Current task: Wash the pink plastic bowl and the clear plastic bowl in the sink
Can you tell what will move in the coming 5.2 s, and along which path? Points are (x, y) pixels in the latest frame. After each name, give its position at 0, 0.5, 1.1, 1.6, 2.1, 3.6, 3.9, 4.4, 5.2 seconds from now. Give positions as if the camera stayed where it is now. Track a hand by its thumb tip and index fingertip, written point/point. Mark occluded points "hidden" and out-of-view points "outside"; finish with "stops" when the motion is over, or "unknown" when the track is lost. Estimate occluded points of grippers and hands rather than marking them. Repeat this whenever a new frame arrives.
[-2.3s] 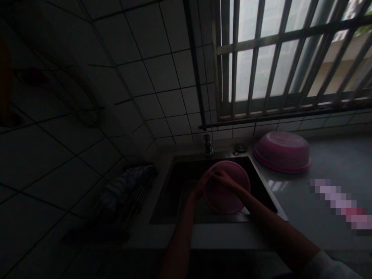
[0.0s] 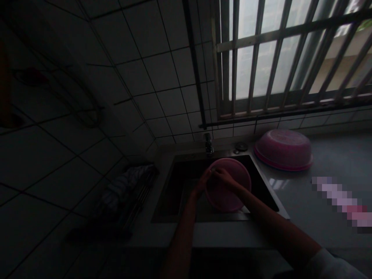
dark scouring pad: (213, 173) (216, 169) (217, 168) (216, 168) (217, 167) (212, 175) (217, 167) (218, 167) (213, 171)
right hand: (212, 171)/(212, 174) (215, 169)/(215, 171) (216, 168)/(216, 169) (216, 167)/(217, 170) (218, 165)/(218, 167) (213, 172)/(212, 173) (217, 166)/(217, 166) (216, 167)/(215, 168) (214, 171)/(214, 173)

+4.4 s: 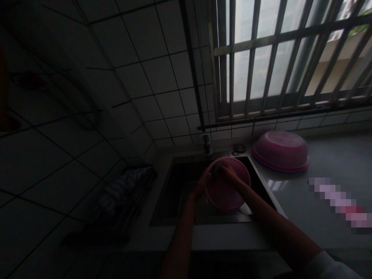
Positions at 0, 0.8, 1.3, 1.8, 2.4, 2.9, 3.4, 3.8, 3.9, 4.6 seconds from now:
dark scouring pad: (217, 169) (212, 173) (212, 176) (216, 173) (219, 169) (219, 170) (220, 169) (213, 178) (218, 170) (215, 172)

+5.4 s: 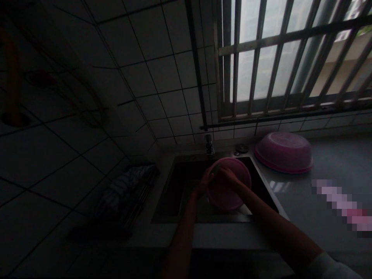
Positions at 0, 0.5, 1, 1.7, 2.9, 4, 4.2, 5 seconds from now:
dark scouring pad: (216, 171) (211, 184) (209, 186) (215, 173) (220, 168) (216, 170) (212, 178) (217, 169)
right hand: (216, 169)/(214, 170) (209, 178)/(209, 180) (208, 182)/(207, 182) (215, 171)/(214, 172) (220, 167)/(219, 168) (217, 169)/(217, 170) (212, 177)/(210, 176) (218, 169)/(217, 168)

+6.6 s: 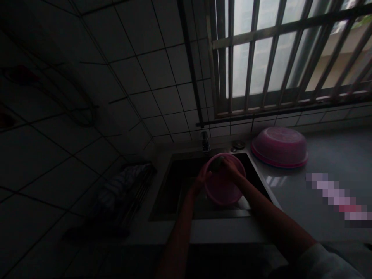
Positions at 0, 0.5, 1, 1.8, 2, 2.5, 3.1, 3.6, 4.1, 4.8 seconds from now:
dark scouring pad: (216, 164) (216, 166) (216, 165) (206, 181) (212, 166) (212, 168) (216, 164) (213, 167) (215, 165) (217, 164)
right hand: (217, 160)/(216, 164) (216, 163)/(215, 164) (216, 163)/(216, 164) (206, 178)/(205, 179) (214, 165)/(214, 166) (214, 166)/(213, 167) (217, 162)/(216, 162) (215, 163)/(214, 164) unknown

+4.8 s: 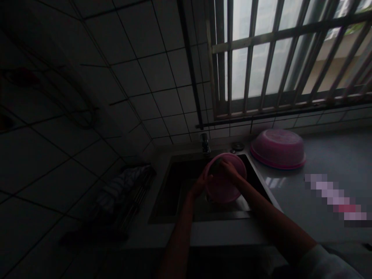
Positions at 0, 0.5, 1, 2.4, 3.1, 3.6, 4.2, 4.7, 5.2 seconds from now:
pink plastic bowl: (226, 178) (224, 180) (222, 181) (213, 187) (215, 187) (213, 182) stops
dark scouring pad: (217, 165) (214, 169) hidden (208, 168) (212, 167) (228, 166) stops
left hand: (212, 176)/(211, 165) (211, 174)/(210, 164) (207, 171)/(210, 166) (211, 174)/(210, 169) (208, 180)/(210, 169) (200, 173)/(203, 166) (201, 173)/(204, 168) (197, 174)/(200, 166) (199, 174)/(204, 167)

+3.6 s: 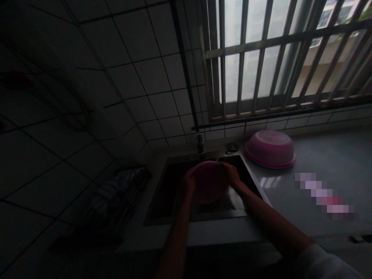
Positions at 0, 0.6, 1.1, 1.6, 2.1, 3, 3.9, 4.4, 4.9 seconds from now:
pink plastic bowl: (208, 183) (209, 184) (208, 183) (208, 184) (209, 187) (210, 191) (209, 182) (211, 191) (211, 191)
dark scouring pad: (223, 167) (220, 167) (221, 167) (220, 167) (214, 168) (209, 170) (224, 167) (209, 171) (211, 170)
left hand: (196, 174)/(199, 168) (197, 175)/(200, 169) (192, 175)/(196, 168) (195, 175)/(200, 169) (195, 177)/(201, 170) (199, 179)/(205, 173) (192, 174)/(196, 169) (200, 178)/(206, 173) (199, 178)/(205, 172)
right hand: (222, 168)/(216, 163) (220, 170)/(214, 165) (221, 168)/(216, 162) (219, 169)/(212, 163) (217, 171)/(209, 166) (214, 175)/(207, 170) (221, 168)/(217, 163) (213, 174)/(206, 172) (216, 174)/(209, 170)

